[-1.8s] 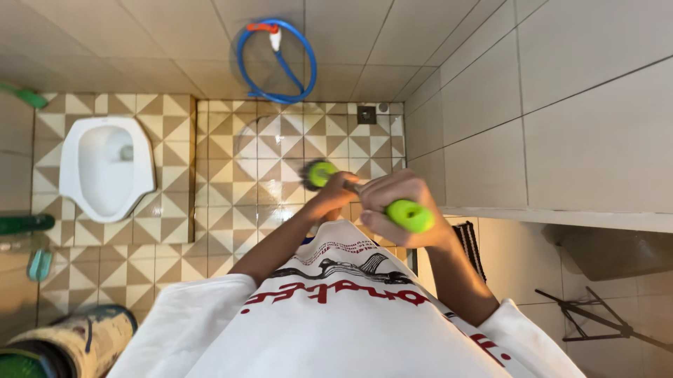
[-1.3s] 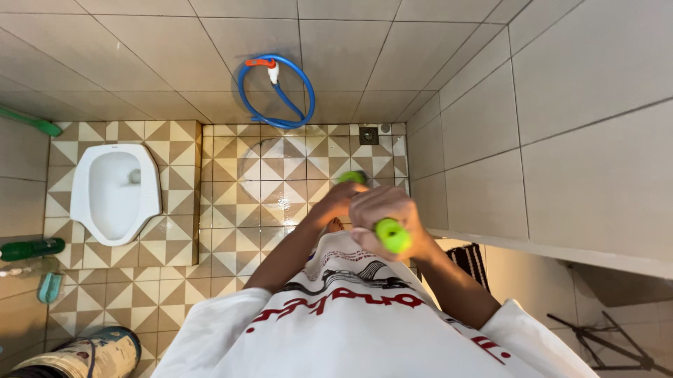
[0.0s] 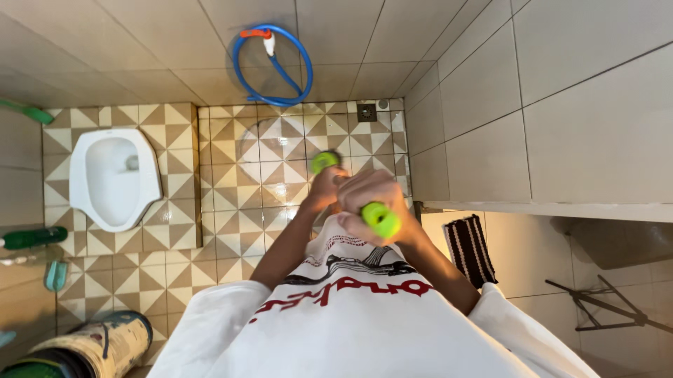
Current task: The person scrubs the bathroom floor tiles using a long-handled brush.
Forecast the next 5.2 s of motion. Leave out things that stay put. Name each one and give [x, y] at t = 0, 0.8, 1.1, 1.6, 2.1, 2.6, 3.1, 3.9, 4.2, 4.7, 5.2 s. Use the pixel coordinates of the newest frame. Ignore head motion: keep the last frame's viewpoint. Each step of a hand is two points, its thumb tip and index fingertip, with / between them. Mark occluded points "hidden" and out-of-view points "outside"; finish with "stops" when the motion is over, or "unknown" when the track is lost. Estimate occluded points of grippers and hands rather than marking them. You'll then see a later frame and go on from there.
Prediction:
long-handled green scrub mop: [342, 182] [358, 197] [361, 191] [304, 197] [376, 187] [333, 201] [316, 189] [325, 181] [305, 174] [349, 142] [284, 181]
left hand: [350, 183]/[350, 180] [358, 204]/[357, 199] [372, 197]/[363, 195] [307, 202]/[307, 199] [387, 195]/[378, 195] [341, 206]/[339, 205] [326, 195]/[325, 194] [333, 182]/[325, 186] [308, 170]/[301, 176] [363, 142]/[352, 143] [283, 188]/[280, 188]
right hand: [344, 217]/[373, 220] [367, 233]/[393, 236] [341, 227]/[364, 232] [351, 215]/[372, 223] [387, 210]/[405, 220] [362, 221]/[380, 229] [347, 202]/[365, 213] [350, 217]/[365, 224] [350, 195]/[362, 206] [346, 199]/[371, 207] [323, 195]/[339, 203]

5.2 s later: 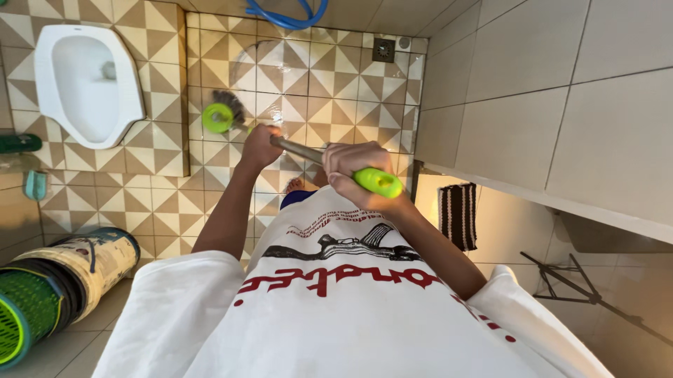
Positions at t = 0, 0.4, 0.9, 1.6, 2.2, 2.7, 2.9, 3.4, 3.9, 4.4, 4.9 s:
long-handled green scrub mop: [282, 143] [341, 140] [371, 135] [348, 154] [369, 121] [349, 129] [396, 114] [359, 140] [328, 147] [393, 132] [304, 131]
left hand: [280, 144]/[276, 144] [343, 141]/[332, 141] [374, 138]/[367, 136] [347, 155]/[339, 160] [366, 123]/[354, 121] [343, 133]/[338, 133] [396, 118]/[382, 114] [355, 145]/[348, 141] [330, 153]/[322, 152] [399, 134]/[388, 133] [306, 134]/[300, 135]
right hand: [332, 177]/[352, 188] [385, 194]/[408, 207] [388, 202]/[416, 210] [416, 188]/[436, 197] [424, 188]/[450, 203] [413, 183]/[440, 195] [387, 194]/[407, 201] [401, 195]/[436, 198] [381, 182]/[410, 191] [377, 179]/[397, 186] [367, 150]/[384, 164]

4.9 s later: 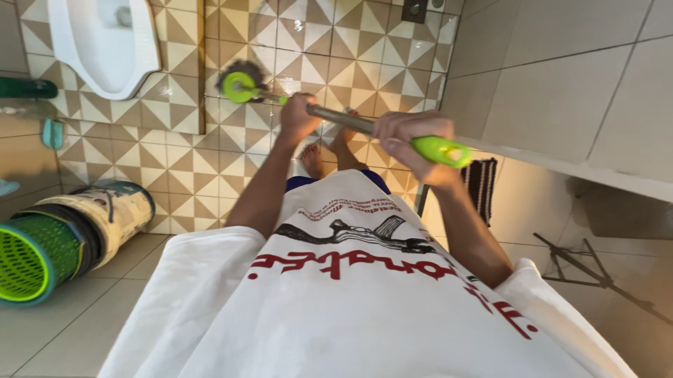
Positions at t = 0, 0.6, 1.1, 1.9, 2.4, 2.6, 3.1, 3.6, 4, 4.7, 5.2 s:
long-handled green scrub mop: [319, 111] [415, 93] [354, 104] [429, 103] [359, 128] [345, 134] [440, 115] [376, 126] [421, 108] [314, 123] [404, 105]
left hand: [321, 113]/[315, 113] [415, 92]/[403, 88] [355, 104]/[351, 98] [429, 107]/[416, 97] [352, 130]/[350, 133] [339, 135]/[334, 137] [426, 121]/[424, 117] [362, 123]/[358, 124] [422, 100]/[414, 103] [310, 126]/[308, 126] [391, 113]/[387, 113]
right hand: [388, 143]/[406, 160] [434, 161]/[459, 177] [429, 159]/[454, 179] [416, 142]/[440, 163] [442, 160]/[456, 181] [426, 157]/[442, 177] [447, 160]/[469, 182] [518, 165]/[545, 186] [438, 209]/[475, 226] [399, 156]/[423, 172] [462, 150]/[485, 171]

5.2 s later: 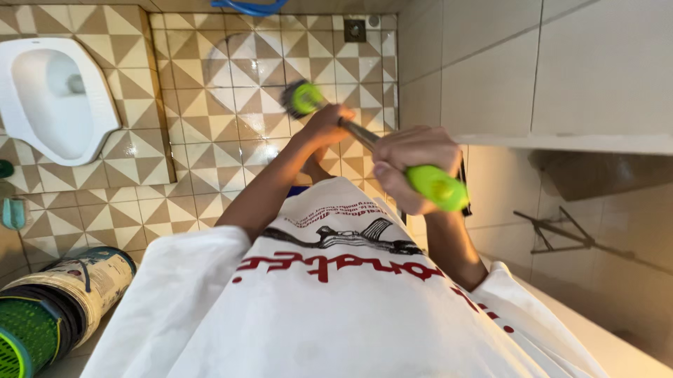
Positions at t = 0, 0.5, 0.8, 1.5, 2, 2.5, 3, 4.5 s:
long-handled green scrub mop: [348, 125] [343, 127] [272, 144] [340, 117] [277, 155] [367, 102] [323, 132] [361, 123]
left hand: [346, 131]/[341, 131] [351, 132]/[340, 131] [281, 147]/[272, 151] [349, 128]/[342, 128] [280, 163]/[280, 162] [378, 103]/[367, 102] [319, 137]/[312, 139] [354, 128]/[364, 126]
right hand: [385, 165]/[407, 181] [372, 165]/[399, 177] [337, 152]/[359, 164] [428, 161]/[458, 180] [343, 149]/[365, 158] [362, 148]/[381, 162] [402, 142]/[414, 164] [388, 155]/[406, 167]

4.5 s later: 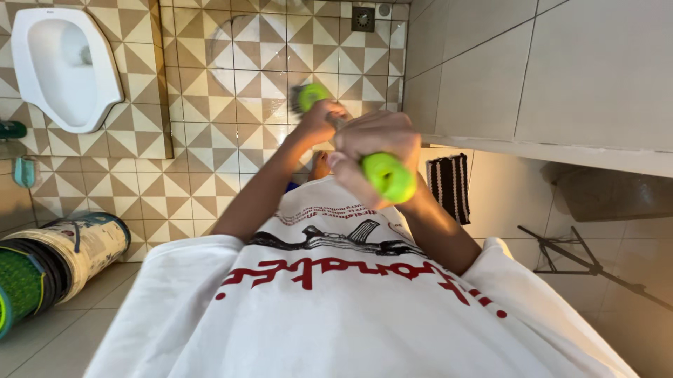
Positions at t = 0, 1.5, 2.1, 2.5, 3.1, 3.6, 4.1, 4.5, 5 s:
long-handled green scrub mop: [335, 120] [332, 106] [268, 136] [345, 127] [291, 120] [318, 107] [324, 102] [238, 115] [334, 98]
left hand: [339, 124]/[348, 121] [353, 107]/[342, 108] [279, 136]/[272, 139] [365, 107]/[357, 106] [303, 121]/[295, 123] [336, 104]/[324, 108] [340, 103]/[333, 102] [256, 120]/[250, 122] [360, 101]/[343, 101]
right hand: [341, 154]/[361, 167] [282, 152]/[303, 164] [298, 192]/[328, 195] [317, 169]/[337, 194] [320, 171]/[338, 185] [336, 163]/[358, 182] [311, 166]/[325, 185] [280, 150]/[286, 164] [307, 141]/[325, 162]

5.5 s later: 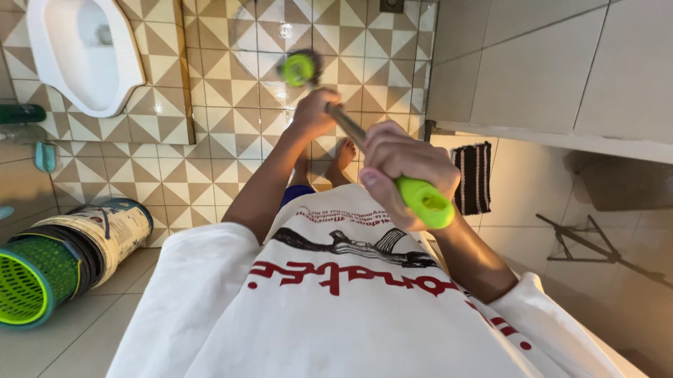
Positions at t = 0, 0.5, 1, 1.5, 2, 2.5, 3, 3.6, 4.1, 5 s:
long-handled green scrub mop: [335, 112] [322, 122] [407, 122] [344, 118] [422, 104] [336, 111] [375, 107] [348, 115] [380, 122] [345, 106]
left hand: [344, 114]/[338, 112] [326, 124]/[317, 122] [416, 125]/[411, 117] [346, 110]/[331, 118] [417, 104]/[403, 105] [330, 114]/[324, 116] [376, 109]/[366, 111] [347, 120]/[340, 120] [377, 129]/[370, 129] [345, 111]/[338, 110]
right hand: [367, 169]/[385, 188] [380, 160]/[394, 182] [346, 172]/[382, 179] [417, 182]/[439, 197] [439, 193]/[478, 208] [406, 166]/[433, 176] [435, 183]/[471, 200] [440, 161]/[467, 174] [477, 196]/[505, 213] [461, 165]/[485, 183]

